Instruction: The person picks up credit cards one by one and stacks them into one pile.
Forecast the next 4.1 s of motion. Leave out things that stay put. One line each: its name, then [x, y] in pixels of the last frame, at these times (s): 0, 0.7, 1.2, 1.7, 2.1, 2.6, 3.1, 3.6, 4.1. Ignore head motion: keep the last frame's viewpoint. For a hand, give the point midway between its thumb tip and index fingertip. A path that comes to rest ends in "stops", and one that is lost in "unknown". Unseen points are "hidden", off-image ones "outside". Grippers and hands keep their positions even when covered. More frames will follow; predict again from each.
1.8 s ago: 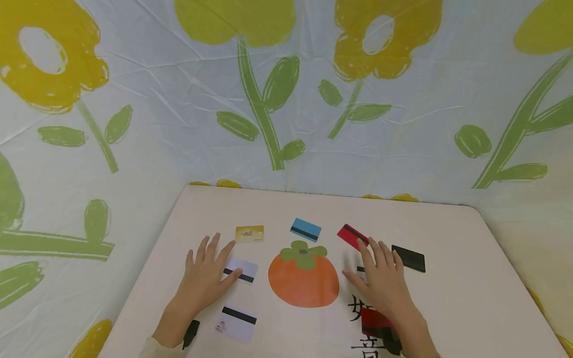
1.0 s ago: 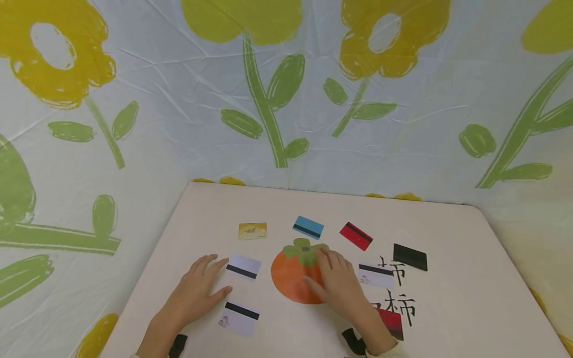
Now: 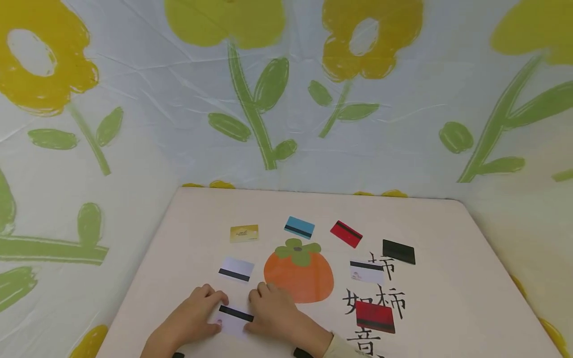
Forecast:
white card with black stripe and small picture: [233, 321] [231, 322] [233, 318] [246, 297] [276, 275] [296, 262] [301, 260] stops
left hand: [234, 316] [231, 319] [230, 313] [243, 292] [271, 270] [294, 256] [299, 255] stops
right hand: [259, 316] [257, 320] [257, 315] [273, 288] [299, 267] [319, 254] stops

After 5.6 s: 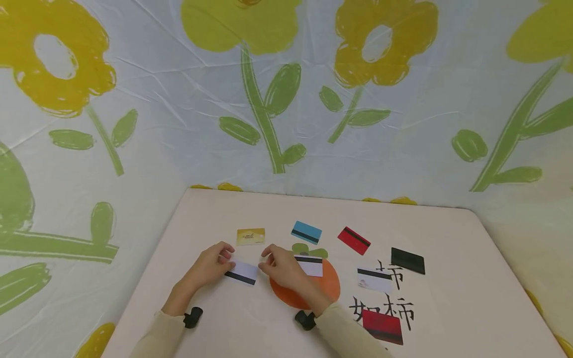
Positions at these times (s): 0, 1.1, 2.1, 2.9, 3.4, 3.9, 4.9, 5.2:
plain white card with black stripe: [242, 272] [241, 272] [241, 272] [249, 269] [275, 262] [299, 263] [309, 264] [309, 265]
left hand: [243, 258] [241, 270] [241, 269] [246, 264] [271, 258] [295, 258] [305, 261] [305, 261]
right hand: [270, 261] [262, 278] [264, 274] [271, 264] [296, 256] [320, 256] [329, 259] [329, 259]

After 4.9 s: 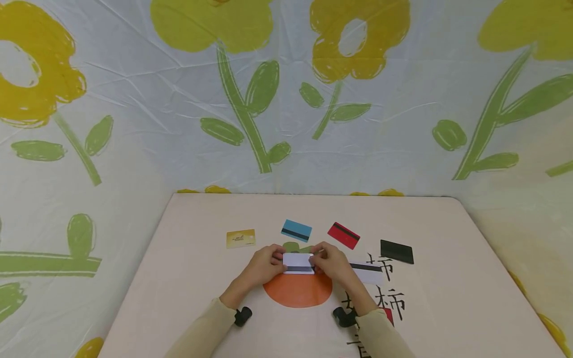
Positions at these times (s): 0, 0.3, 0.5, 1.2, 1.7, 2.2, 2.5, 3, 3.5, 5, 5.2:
left hand: [296, 260] [296, 260] [296, 259] [300, 262] [301, 262] [270, 249] [247, 243] [237, 239] [239, 241] [240, 237] [245, 237]
right hand: [320, 256] [320, 256] [320, 256] [320, 257] [320, 257] [307, 246] [289, 238] [263, 232] [262, 236] [264, 235] [269, 234]

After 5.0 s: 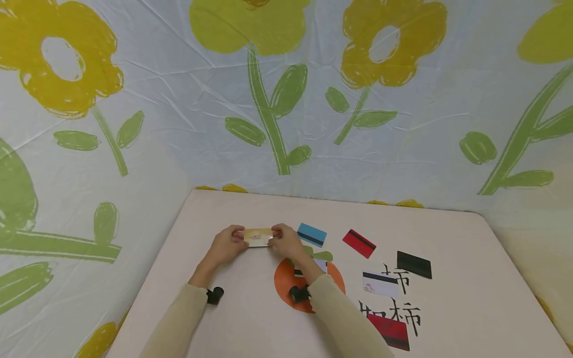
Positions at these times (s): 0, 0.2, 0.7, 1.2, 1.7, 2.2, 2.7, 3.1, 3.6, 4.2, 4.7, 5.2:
gold card: [258, 238] [263, 237] [287, 245] [306, 256] [311, 263] stops
left hand: [256, 236] [260, 237] [284, 243] [302, 253] [307, 262] [307, 264] [308, 264] [308, 264] [307, 261] [305, 232] stops
right hand: [279, 236] [284, 235] [311, 242] [330, 254] [335, 263] [335, 265] [335, 266] [335, 266] [335, 264] [337, 239] [333, 238] [332, 239]

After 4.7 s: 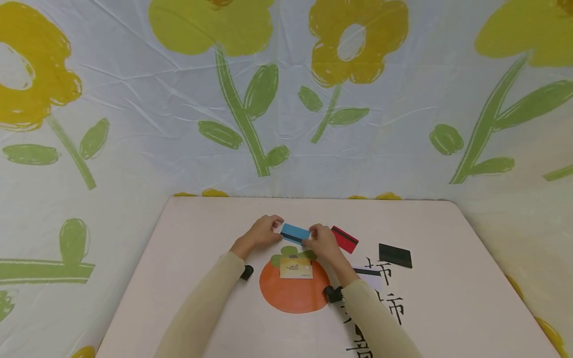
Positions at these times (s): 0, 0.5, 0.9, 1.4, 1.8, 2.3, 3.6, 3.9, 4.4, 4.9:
blue card with black stripe: [295, 234] [296, 234] [295, 233] [295, 233] [295, 235] [293, 243] [296, 267] stops
left hand: [292, 230] [292, 230] [292, 230] [292, 230] [292, 232] [289, 242] [292, 266] [293, 267] [292, 267] [294, 262]
right hand: [316, 237] [315, 237] [315, 237] [317, 234] [317, 234] [318, 240] [319, 264] stops

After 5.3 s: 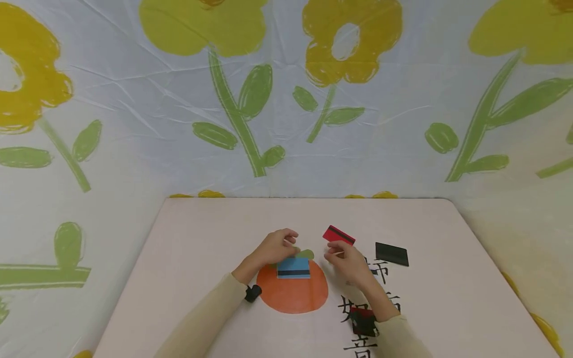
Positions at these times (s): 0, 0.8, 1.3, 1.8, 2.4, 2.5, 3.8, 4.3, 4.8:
red card with black stripe: [338, 237] [340, 237] [340, 237] [340, 237] [340, 238] [340, 237] [295, 248] [292, 261] [293, 267]
left hand: [308, 243] [338, 230] [339, 232] [339, 232] [339, 232] [339, 231] [292, 245] [287, 259] [290, 265]
right hand: [337, 251] [360, 243] [361, 246] [361, 245] [362, 241] [362, 240] [320, 242] [315, 254] [316, 259]

